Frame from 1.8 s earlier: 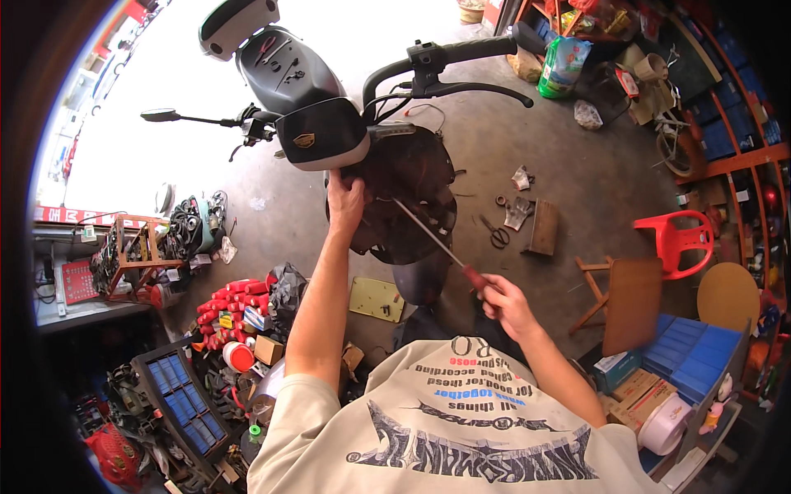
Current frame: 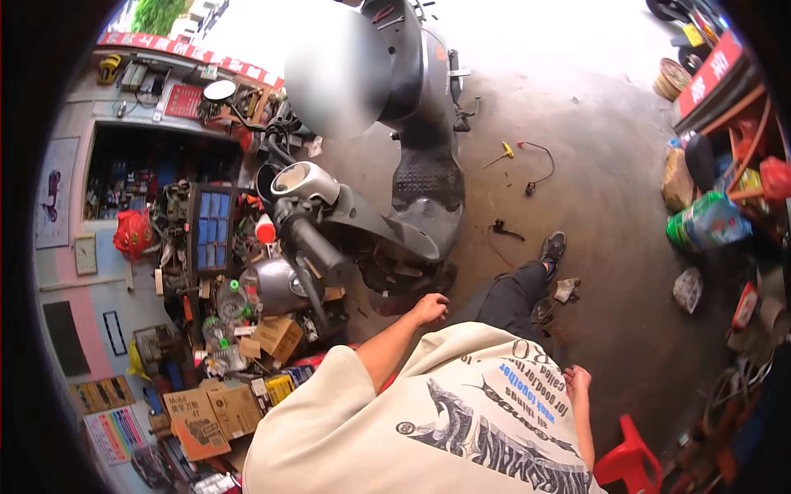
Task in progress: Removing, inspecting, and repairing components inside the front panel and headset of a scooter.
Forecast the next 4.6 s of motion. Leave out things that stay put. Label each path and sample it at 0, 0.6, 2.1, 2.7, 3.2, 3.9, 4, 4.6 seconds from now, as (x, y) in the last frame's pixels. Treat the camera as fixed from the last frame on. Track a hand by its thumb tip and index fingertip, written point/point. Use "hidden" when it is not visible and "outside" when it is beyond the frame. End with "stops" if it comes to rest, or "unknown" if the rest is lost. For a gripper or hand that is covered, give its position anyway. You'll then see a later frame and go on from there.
small black clamp part: hidden hidden hidden (387, 57) (386, 54) (385, 50) (384, 49) (382, 92)
left hand: (445, 308)/(449, 300) (482, 256)/(481, 250) (344, 206)/(333, 222) (350, 239)/(341, 259) (347, 247)/(342, 254) (353, 228)/(342, 243) (353, 227)/(342, 244) (382, 148)/(379, 155)
right hand: (575, 368)/(572, 365) (656, 249)/(651, 249) (521, 75)/(523, 81) (448, 65)/(451, 72) (391, 59)/(389, 62) (391, 47)/(385, 48) (389, 47)/(384, 47) (383, 83)/(375, 84)

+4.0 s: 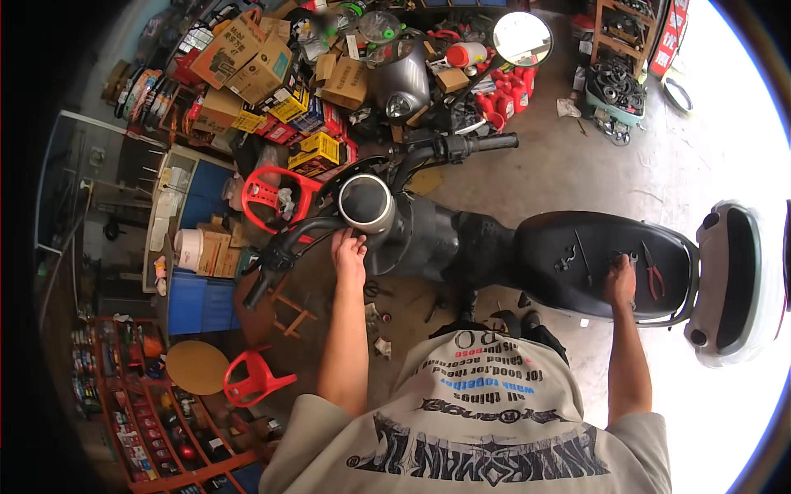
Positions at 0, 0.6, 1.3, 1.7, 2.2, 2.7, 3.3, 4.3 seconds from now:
small black clamp part: (617, 258) (501, 277) (448, 287) (439, 288) (435, 288) (445, 283) (429, 244) (367, 213)
left hand: (355, 240)/(348, 225) (416, 278)/(419, 268) (446, 284)/(449, 278) (436, 280)/(437, 272) (430, 281)/(430, 275) (435, 280)/(436, 273) (364, 259)/(362, 252) (350, 228)/(346, 216)
right hand: (614, 268)/(617, 260) (504, 285)/(505, 276) (465, 300)/(464, 291) (451, 281)/(446, 286) (441, 286)/(438, 287) (449, 276)/(447, 283) (411, 238)/(415, 243) (364, 219)/(370, 216)

